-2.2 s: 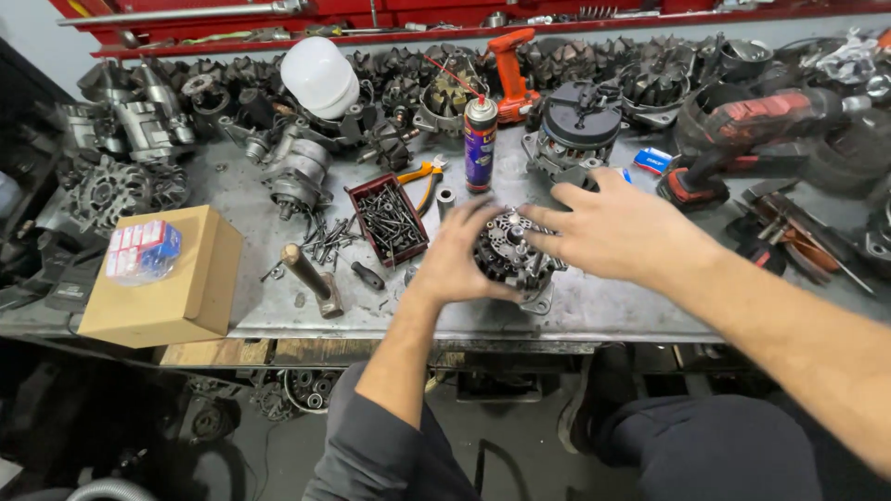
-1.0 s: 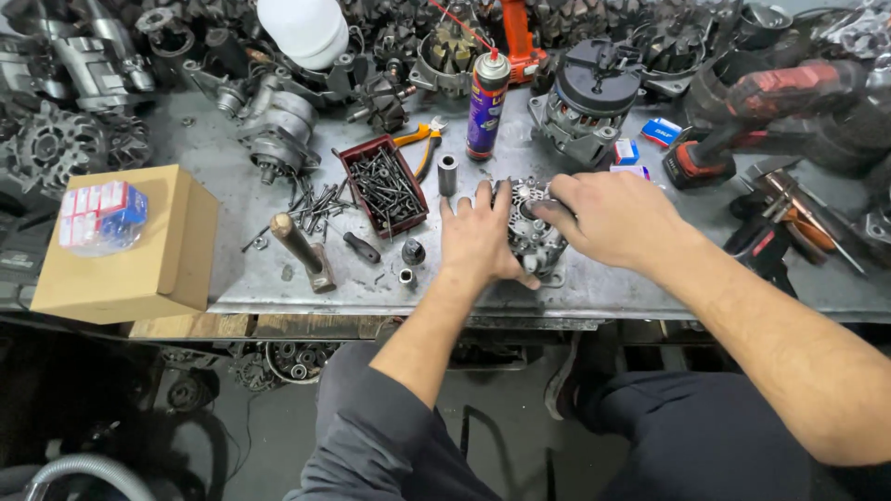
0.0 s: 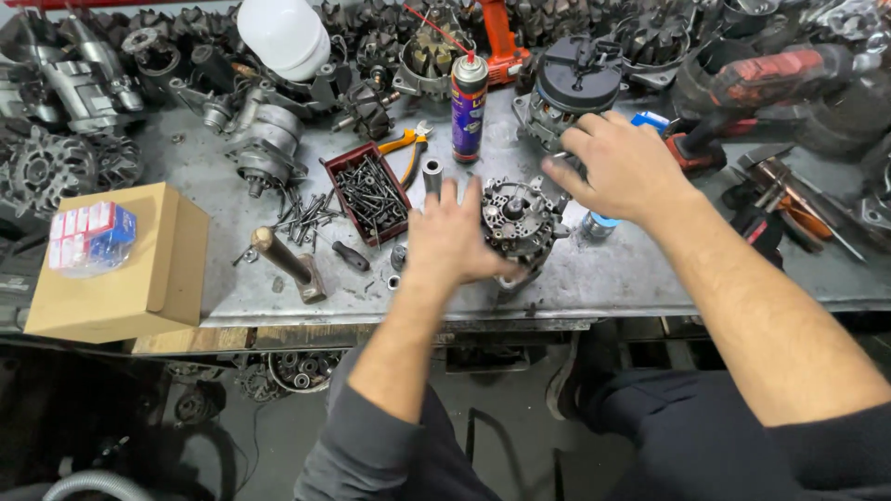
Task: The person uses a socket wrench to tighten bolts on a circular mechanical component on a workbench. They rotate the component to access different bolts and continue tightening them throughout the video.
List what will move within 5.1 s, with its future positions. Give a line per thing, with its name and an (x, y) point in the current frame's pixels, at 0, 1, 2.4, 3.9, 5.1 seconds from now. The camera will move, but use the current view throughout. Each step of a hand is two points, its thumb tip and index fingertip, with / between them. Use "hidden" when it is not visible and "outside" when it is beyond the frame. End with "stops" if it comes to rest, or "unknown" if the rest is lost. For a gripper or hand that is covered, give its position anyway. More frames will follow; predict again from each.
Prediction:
T-handle socket wrench: (564, 161) (551, 171) (554, 213) (565, 169) (572, 230)
left hand: (523, 281)/(475, 186) (533, 298)/(486, 204) (536, 292)/(504, 196) (556, 267)/(491, 200) (509, 298)/(501, 180)
right hand: (547, 168)/(571, 152) (531, 144)/(552, 132) (546, 205)/(570, 201) (552, 142)/(576, 138) (550, 256)/(564, 229)

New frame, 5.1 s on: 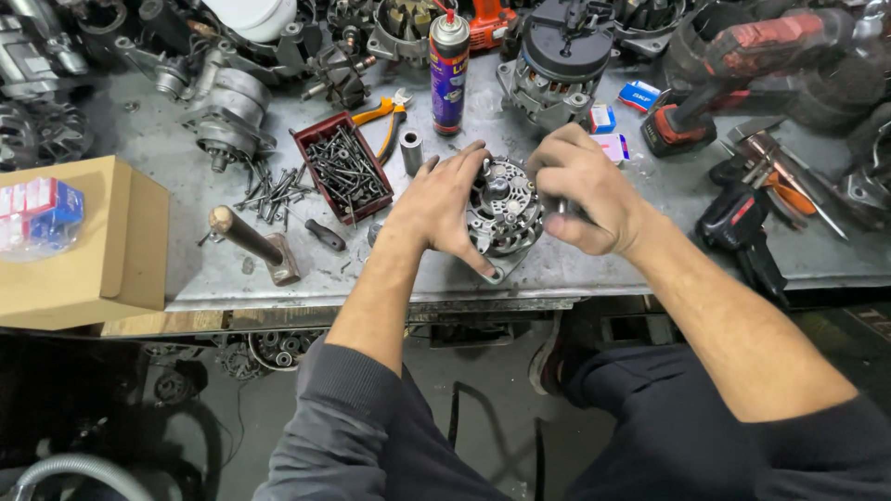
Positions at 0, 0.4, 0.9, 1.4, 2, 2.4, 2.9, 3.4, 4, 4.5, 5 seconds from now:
silver alternator with exposed top: (501, 213) (518, 203) (500, 214) (499, 215) (504, 217) (504, 207) (504, 215) (507, 201) (510, 209) (501, 203) (503, 211)
T-handle socket wrench: (561, 206) (574, 180) (555, 192) (554, 202) (565, 213) (560, 185) (569, 186) (560, 167) (559, 199) (553, 177) (559, 184)
left hand: (494, 278)/(486, 153) (553, 262)/(479, 171) (495, 277)/(467, 166) (478, 273)/(474, 160) (486, 277)/(478, 160) (526, 267)/(461, 173) (507, 272)/(471, 175) (538, 256)/(465, 185) (489, 272)/(464, 176) (503, 276)/(456, 205) (483, 269)/(486, 155)
right hand: (538, 234)/(553, 205) (557, 111)/(599, 140) (557, 160)/(577, 153) (564, 175)/(556, 159) (594, 242)/(572, 186) (574, 174)/(594, 146) (584, 174)/(588, 158) (557, 142)/(593, 127) (511, 207)/(574, 188) (539, 176)/(570, 166) (567, 157)/(581, 147)

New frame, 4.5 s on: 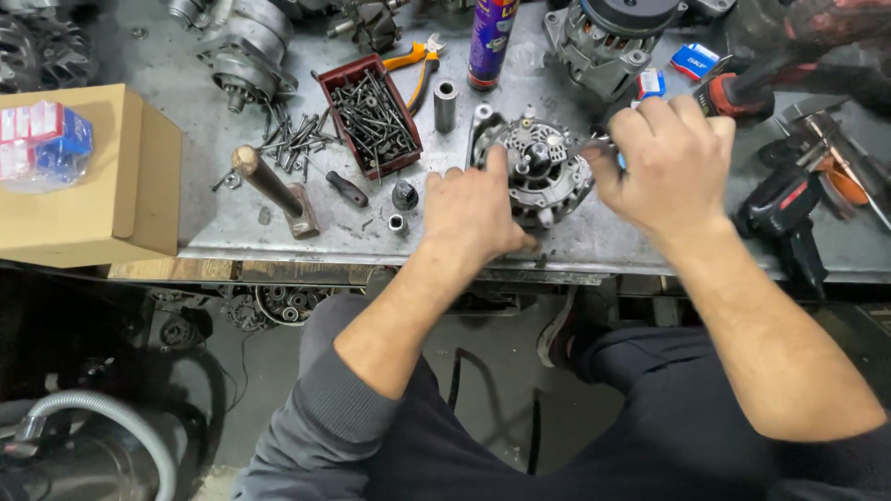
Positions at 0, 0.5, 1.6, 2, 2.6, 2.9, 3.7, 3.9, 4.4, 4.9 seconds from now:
T-handle socket wrench: (601, 143) (605, 152) (596, 148) (586, 178) (580, 184) (592, 182) (585, 181) (593, 170) (598, 161) (646, 155)
left hand: (529, 248)/(488, 167) (508, 239)/(525, 115) (530, 234)/(503, 121) (532, 238)/(509, 119) (535, 239)/(517, 121) (538, 240)/(517, 122) (546, 229)/(511, 123) (550, 230)/(508, 124) (557, 224)/(506, 124) (562, 190)/(496, 147)
right hand: (586, 141)/(622, 132) (617, 123)/(636, 112) (568, 143)/(620, 132) (552, 204)/(596, 166) (601, 163)/(599, 177) (585, 171)/(599, 173) (580, 165)/(600, 144) (583, 161)/(598, 134) (578, 91)/(620, 128) (666, 77)/(693, 131)

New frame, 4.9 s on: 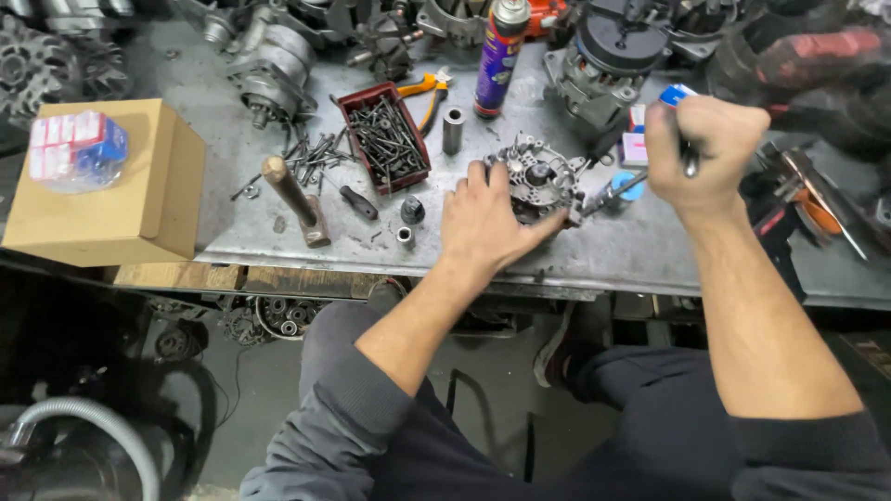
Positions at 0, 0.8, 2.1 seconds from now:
silver alternator with exposed top: (537, 185) (523, 205) (529, 201)
T-handle socket wrench: (635, 181) (551, 179) (596, 191)
left hand: (559, 213)/(496, 173) (528, 271)/(524, 162) (519, 252)/(521, 142)
right hand: (650, 112)/(676, 160) (539, 161)/(575, 181) (570, 150)/(607, 189)

